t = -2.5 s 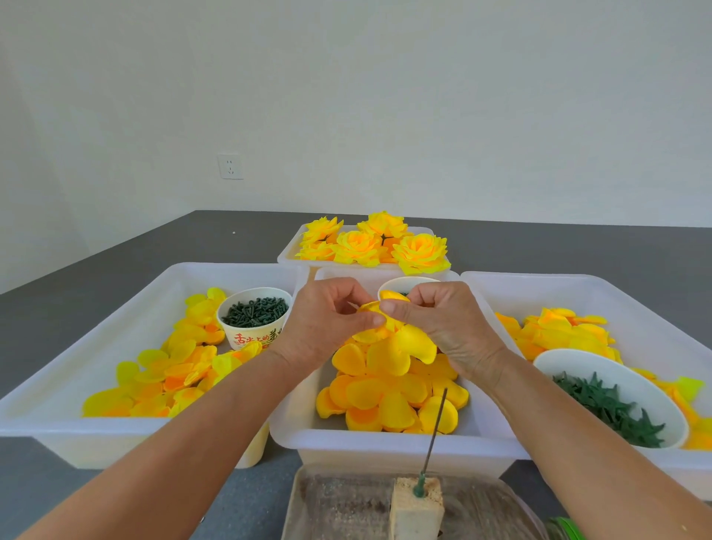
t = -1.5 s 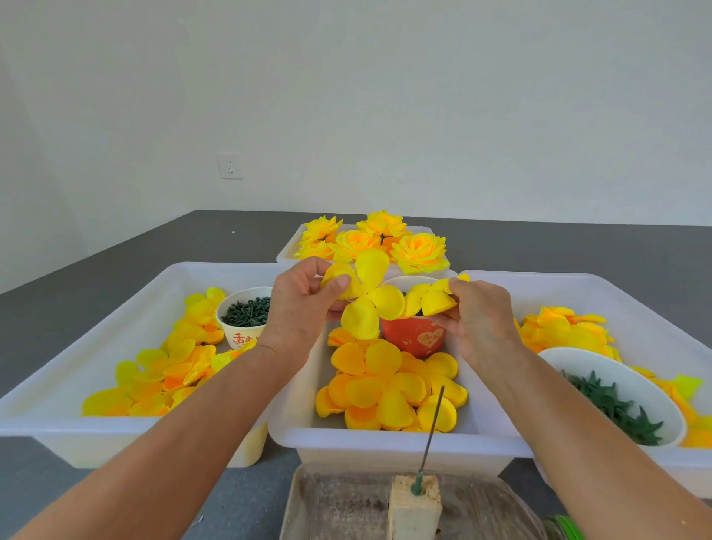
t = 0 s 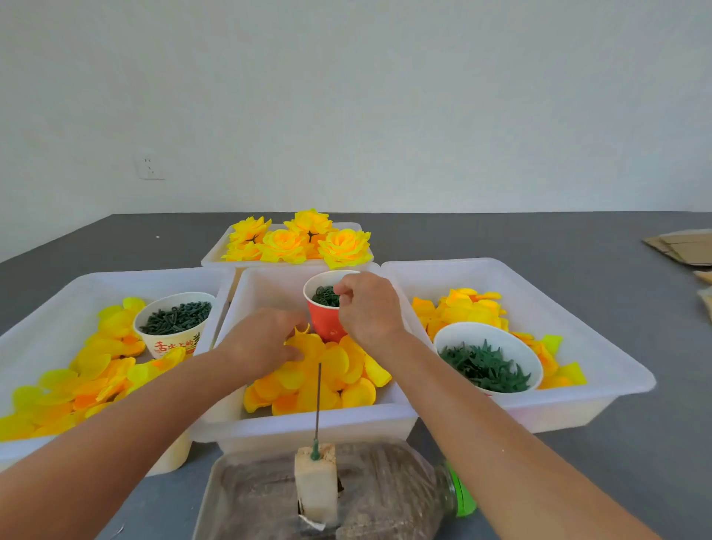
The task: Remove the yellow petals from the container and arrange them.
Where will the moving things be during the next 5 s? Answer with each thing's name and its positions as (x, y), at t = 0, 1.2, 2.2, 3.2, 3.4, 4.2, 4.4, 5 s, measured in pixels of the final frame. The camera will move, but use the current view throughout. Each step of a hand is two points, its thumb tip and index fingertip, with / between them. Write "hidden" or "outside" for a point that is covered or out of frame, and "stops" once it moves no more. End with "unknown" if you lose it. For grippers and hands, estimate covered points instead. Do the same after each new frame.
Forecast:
round-lobed yellow petal layer: (311, 362) (334, 369) stops
pointed yellow petal layer: (467, 305) (480, 304) (400, 270) (413, 289) (409, 299) (442, 281) (442, 277) (433, 309)
pointed yellow petal layer: (467, 305) (479, 304) (399, 271) (408, 290) (405, 300) (375, 285) (377, 285) (381, 285)
pointed yellow petal layer: (467, 305) (479, 304) (399, 271) (408, 290) (405, 300) (375, 285) (377, 285) (381, 285)
pointed yellow petal layer: (467, 305) (479, 304) (399, 271) (408, 290) (405, 300) (375, 285) (377, 285) (381, 285)
left hand: (303, 349)/(305, 324) (400, 294)/(400, 304) (387, 264)/(390, 262) (390, 262)/(374, 266) (400, 271)/(387, 275) (375, 274)/(365, 259) (377, 271)/(367, 260) (378, 275)/(372, 259)
right hand: (345, 292)/(335, 284) (479, 321)/(494, 310) (411, 274)/(420, 253) (403, 273)/(423, 290) (389, 288)/(414, 300) (445, 262)/(448, 277) (449, 270)/(448, 272) (452, 292)/(476, 265)

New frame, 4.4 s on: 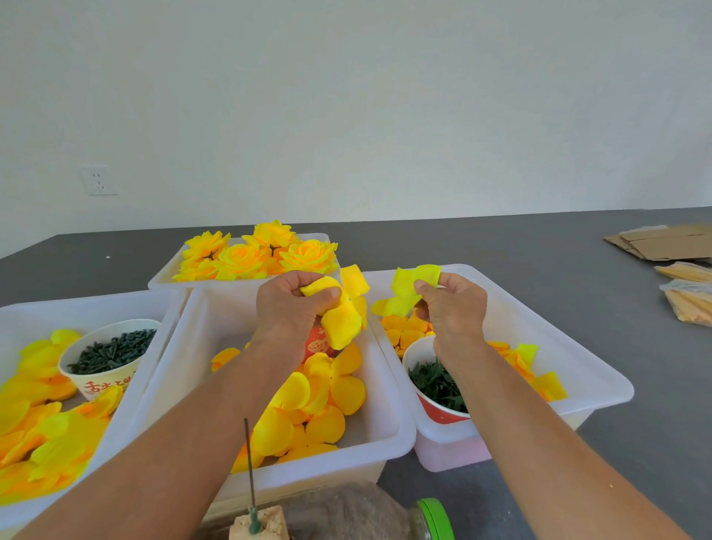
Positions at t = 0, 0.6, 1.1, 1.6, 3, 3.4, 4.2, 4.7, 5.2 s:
pointed yellow petal layer: (409, 288) (401, 324) (401, 324) (401, 324) (401, 324) (401, 324) hidden hidden hidden
pointed yellow petal layer: (342, 301) (346, 300) (336, 301) (375, 285) (420, 281) (404, 313) hidden hidden hidden
pointed yellow petal layer: (342, 301) (346, 300) (336, 301) (371, 284) (335, 294) (337, 291) (363, 286) (357, 287) (370, 286)
pointed yellow petal layer: (342, 301) (346, 300) (336, 301) (371, 284) (335, 294) (337, 291) (360, 286) (357, 287) (367, 286)
left hand: (340, 286)/(328, 274) (341, 290)/(334, 272) (331, 287)/(321, 278) (366, 285)/(353, 285) (321, 266)/(326, 271) (321, 275)/(330, 271) (348, 271)/(346, 273) (343, 279)/(341, 289) (353, 275)/(341, 299)
right hand: (417, 280)/(416, 282) (422, 303)/(446, 273) (342, 330)/(333, 297) (358, 283)/(393, 306) (436, 274)/(436, 290) (425, 306)/(442, 288) (370, 285)/(375, 296) (374, 276)/(363, 276) (369, 277)/(384, 296)

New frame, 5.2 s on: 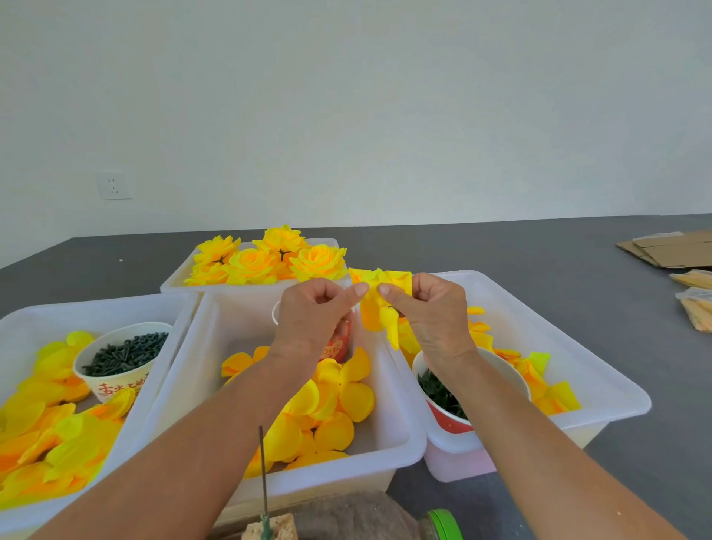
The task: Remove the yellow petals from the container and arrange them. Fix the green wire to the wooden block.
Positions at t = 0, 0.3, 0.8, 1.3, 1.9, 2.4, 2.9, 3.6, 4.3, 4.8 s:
pointed yellow petal layer: (380, 293) (375, 310) (451, 282) (476, 290) (469, 305) hidden hidden (459, 315) stops
pointed yellow petal layer: (377, 293) (373, 310) (370, 300) (383, 307) (384, 311) (399, 309) (417, 316) (433, 331) stops
left hand: (363, 282)/(351, 305) (360, 280)/(364, 302) (355, 297)/(360, 297) (368, 303)/(371, 301) (370, 305)/(372, 306) (369, 312)/(385, 299) (366, 318)/(372, 303) (302, 274)/(311, 279) (122, 362)/(122, 354) (104, 336)/(110, 354)
right hand: (378, 283)/(394, 303) (356, 307)/(387, 319) (459, 271)/(462, 293) (483, 287)/(484, 290) (481, 317)/(483, 310) (413, 270)/(415, 280) (444, 310)/(441, 297) (347, 303)/(347, 316) (297, 349)/(292, 362) (296, 353)/(290, 363)

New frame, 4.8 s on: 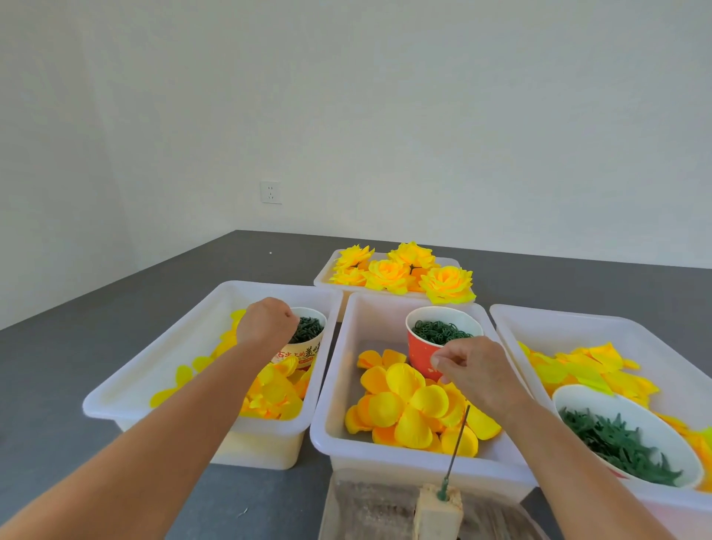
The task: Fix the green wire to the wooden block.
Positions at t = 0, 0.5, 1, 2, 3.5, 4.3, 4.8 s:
small green plastic piece: hidden (321, 298) (392, 300) (512, 378) (478, 398) (477, 402) (477, 404)
left hand: (286, 312)/(287, 327) (315, 297)/(319, 300) (386, 300)/(394, 303) (461, 414)/(467, 402) (481, 421)/(489, 437) (479, 418)/(478, 436) (471, 416)/(477, 439)
right hand: (434, 360)/(429, 367) (435, 364)/(428, 371) (438, 325)/(431, 330) (522, 379)/(510, 371) (488, 416)/(457, 390) (479, 404)/(475, 401) (481, 406)/(468, 393)

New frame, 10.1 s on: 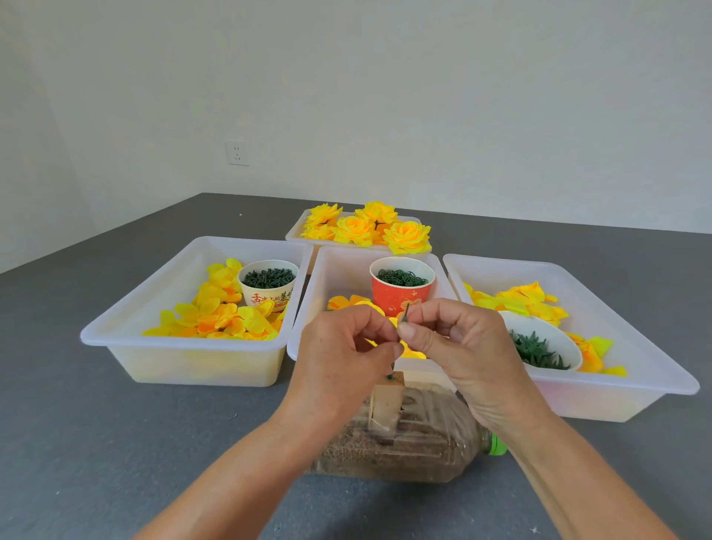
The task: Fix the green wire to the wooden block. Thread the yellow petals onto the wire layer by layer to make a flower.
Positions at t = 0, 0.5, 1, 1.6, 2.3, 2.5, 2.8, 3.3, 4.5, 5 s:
small green plastic piece: (403, 328) (398, 353) stops
small yellow four-lobed petal layer: (256, 321) (256, 321) (256, 321) (261, 311) (265, 305) (275, 271) (293, 269) (356, 263) (416, 285) (410, 307)
left hand: (401, 344)/(401, 345) (405, 346)/(403, 345) (396, 344)/(398, 347) (280, 283)/(295, 280) (268, 289)/(263, 296) (267, 262)/(259, 279) (293, 262)/(296, 258) (354, 266)/(363, 261) (406, 276)/(395, 273) (399, 297)/(388, 292)
right hand: (392, 331)/(396, 322) (384, 353)/(385, 357) (392, 369)/(385, 353) (389, 369)/(396, 365) (389, 368)/(392, 362) (388, 368)/(391, 358) (388, 369)/(391, 361) (428, 323)/(422, 319) (423, 276)/(425, 271) (418, 304)/(415, 296)

